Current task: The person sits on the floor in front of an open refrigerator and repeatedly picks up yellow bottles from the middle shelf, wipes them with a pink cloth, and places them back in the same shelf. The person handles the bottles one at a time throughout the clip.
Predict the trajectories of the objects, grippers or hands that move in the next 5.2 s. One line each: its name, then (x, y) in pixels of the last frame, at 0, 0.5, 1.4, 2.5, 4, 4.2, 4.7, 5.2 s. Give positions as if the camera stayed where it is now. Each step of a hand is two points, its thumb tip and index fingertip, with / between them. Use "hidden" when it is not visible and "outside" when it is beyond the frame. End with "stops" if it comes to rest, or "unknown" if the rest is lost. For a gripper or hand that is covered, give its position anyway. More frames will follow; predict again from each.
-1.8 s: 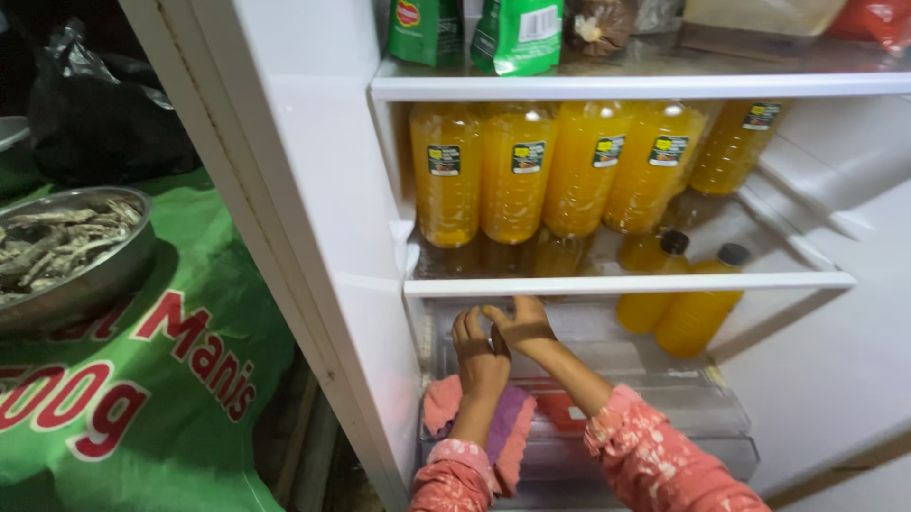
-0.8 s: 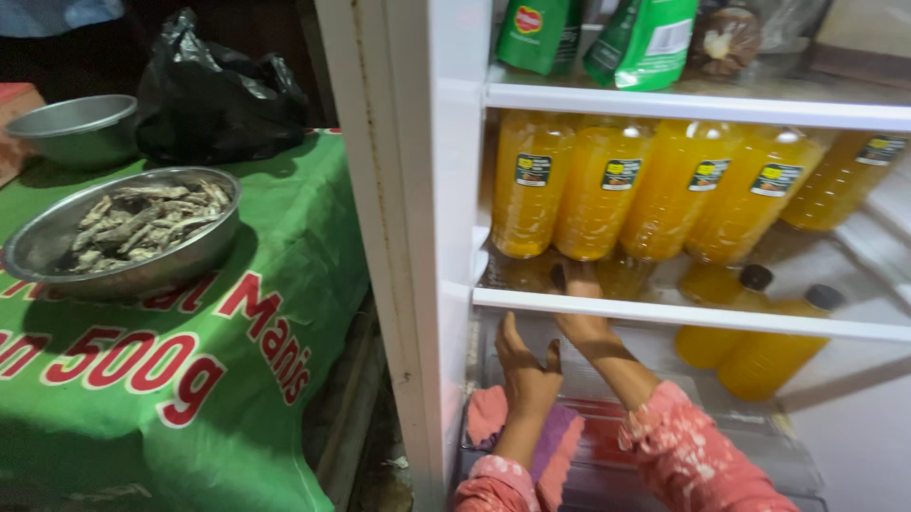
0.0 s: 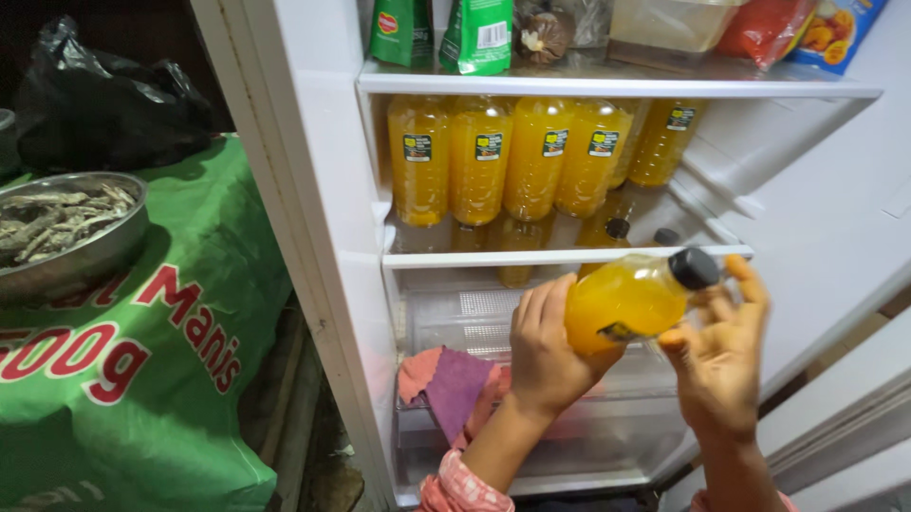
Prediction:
yellow juice bottle: (633, 302) (715, 187) (643, 158) stops
yellow juice bottle: hidden hidden hidden (477, 236) (603, 346) (681, 307) (773, 189) (725, 165)
left hand: (630, 336)/(573, 275) (636, 260)/(614, 185) (607, 259)/(587, 198) (481, 339)/(462, 320) (587, 384)/(547, 319) (643, 347)/(611, 285) (678, 268)/(652, 178) (640, 276)/(621, 195)
right hand: (660, 329)/(724, 267) (685, 204)/(731, 180) (626, 181)/(681, 124) (477, 268)/(480, 246) (646, 331)/(659, 304) (782, 306)/(829, 262) (732, 207)/(825, 173) (693, 180)/(796, 134)

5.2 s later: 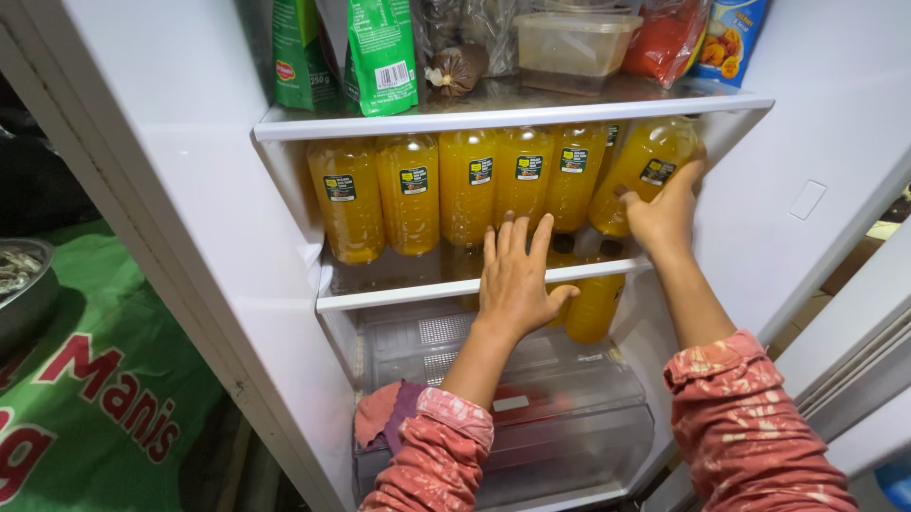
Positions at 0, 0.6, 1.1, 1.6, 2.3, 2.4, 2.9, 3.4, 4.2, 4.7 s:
yellow juice bottle: (648, 175) (628, 168) (623, 160) stops
yellow juice bottle: hidden hidden hidden hidden (423, 268) (421, 270) (561, 346) (666, 201) (658, 173) (677, 173)
left hand: (575, 292)/(546, 216) (574, 289)/(551, 220) (461, 360)/(454, 347) (431, 358)/(419, 344) (433, 358)/(409, 338) (435, 359)/(397, 336) (556, 380)/(512, 318) (626, 254)/(629, 167) (643, 239)/(618, 184) (646, 253)/(635, 187)
right hand: (621, 192)/(705, 142) (610, 187)/(676, 129) (488, 353)/(475, 336) (434, 256)/(439, 250) (414, 283)/(417, 265) (406, 287)/(407, 264) (570, 353)/(604, 308) (629, 237)/(671, 203) (648, 189)/(689, 150) (662, 213)/(722, 167)

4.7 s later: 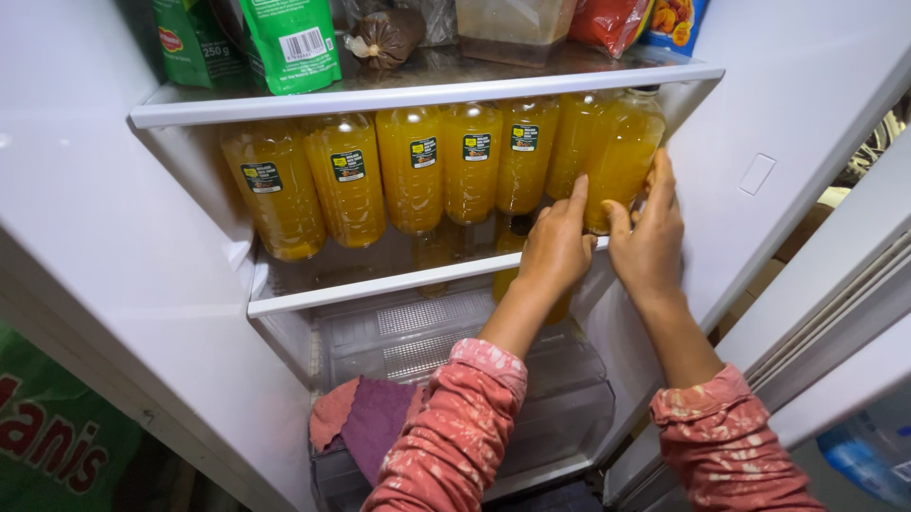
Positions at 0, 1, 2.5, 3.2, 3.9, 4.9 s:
partly filled yellow juice bottle: hidden (467, 258) (579, 196) (588, 159) (568, 162) (554, 176)
left hand: (593, 242)/(579, 176) (387, 364)/(379, 346) (583, 239)/(521, 164) (593, 208)/(552, 129) (590, 185)/(525, 143) (403, 345)/(381, 325)
right hand: (606, 202)/(661, 155) (439, 266)/(444, 245) (567, 181)/(602, 139) (618, 118)/(644, 110) (589, 198)/(622, 164) (434, 284)/(445, 257)

